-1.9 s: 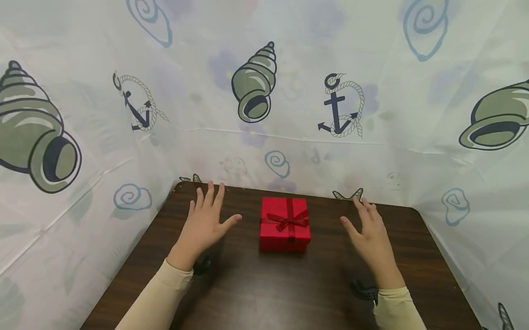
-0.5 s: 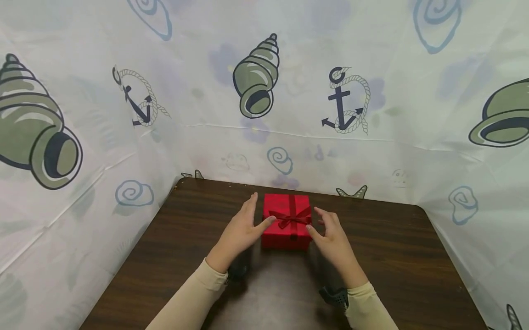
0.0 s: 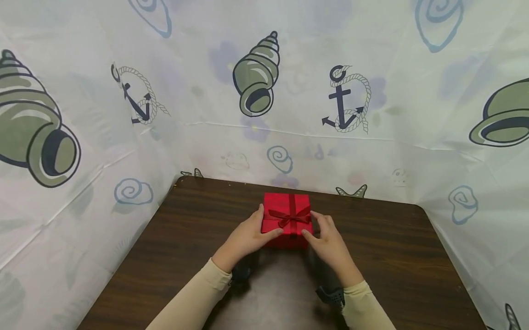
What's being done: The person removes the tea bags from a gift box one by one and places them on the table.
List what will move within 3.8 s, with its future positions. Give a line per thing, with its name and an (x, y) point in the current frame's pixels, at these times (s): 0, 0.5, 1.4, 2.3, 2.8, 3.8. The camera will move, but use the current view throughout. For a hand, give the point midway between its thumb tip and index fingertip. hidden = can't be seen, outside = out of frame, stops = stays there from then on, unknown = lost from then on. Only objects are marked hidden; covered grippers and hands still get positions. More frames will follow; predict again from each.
red gift box lid with ribbon bow: (287, 215) (287, 214) (287, 214) (288, 211) (287, 208) (263, 207)
left hand: (265, 216) (264, 217) (267, 217) (268, 214) (267, 210) (239, 214)
right hand: (299, 221) (299, 221) (298, 224) (300, 222) (298, 221) (277, 220)

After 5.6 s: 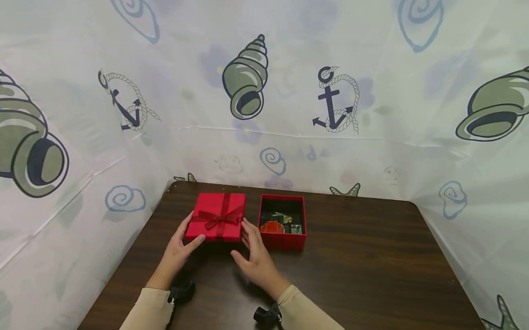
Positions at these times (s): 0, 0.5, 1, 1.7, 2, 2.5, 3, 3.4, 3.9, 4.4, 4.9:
right hand: (230, 235) (229, 243) (230, 243) (231, 242) (231, 242) (229, 243) (228, 245) (227, 247) (225, 249) (230, 241) (268, 211)

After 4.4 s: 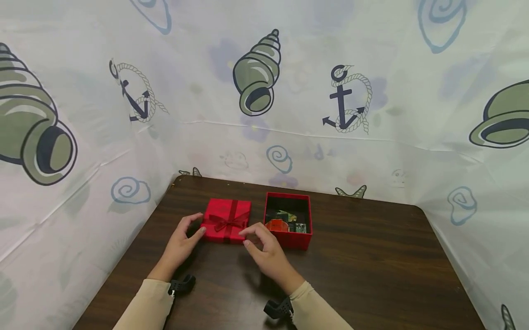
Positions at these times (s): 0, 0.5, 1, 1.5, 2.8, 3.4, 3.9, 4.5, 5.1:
left hand: (198, 221) (200, 221) (228, 215) (267, 202) (273, 212) stops
right hand: (236, 238) (275, 209) (288, 205) (290, 203) (282, 198) (275, 205) (274, 210) (272, 212) (272, 214)

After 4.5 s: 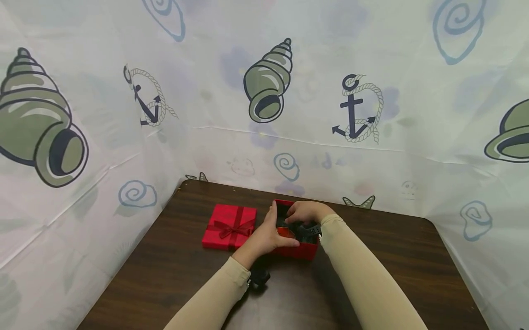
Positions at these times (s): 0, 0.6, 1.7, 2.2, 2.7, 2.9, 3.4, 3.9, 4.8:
orange and black tea bag: (285, 231) (286, 231) (291, 224) (295, 217) (295, 212) (295, 211) (314, 210) (348, 211) (346, 228)
right hand: (279, 220) (278, 222) (280, 213) (281, 206) (284, 207) (288, 207) (308, 207) (346, 205) (339, 225)

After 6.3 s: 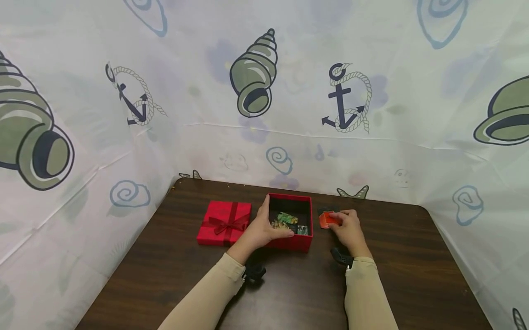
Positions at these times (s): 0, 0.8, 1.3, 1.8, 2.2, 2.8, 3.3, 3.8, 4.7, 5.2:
right hand: (323, 220) (322, 219) (324, 218) (332, 204) (330, 198) (301, 212) (289, 219) (281, 218) (271, 218) (269, 219)

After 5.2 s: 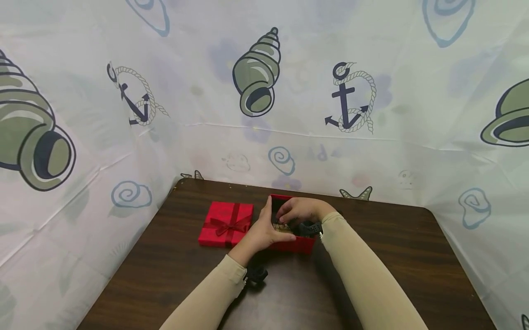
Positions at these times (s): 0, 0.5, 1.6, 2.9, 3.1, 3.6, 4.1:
yellow and black tea bag: (283, 226) (283, 227) (284, 225) (288, 219) (288, 216) (295, 208) (325, 213)
right hand: (272, 220) (274, 223) (273, 215) (275, 206) (276, 201) (293, 197) (324, 204)

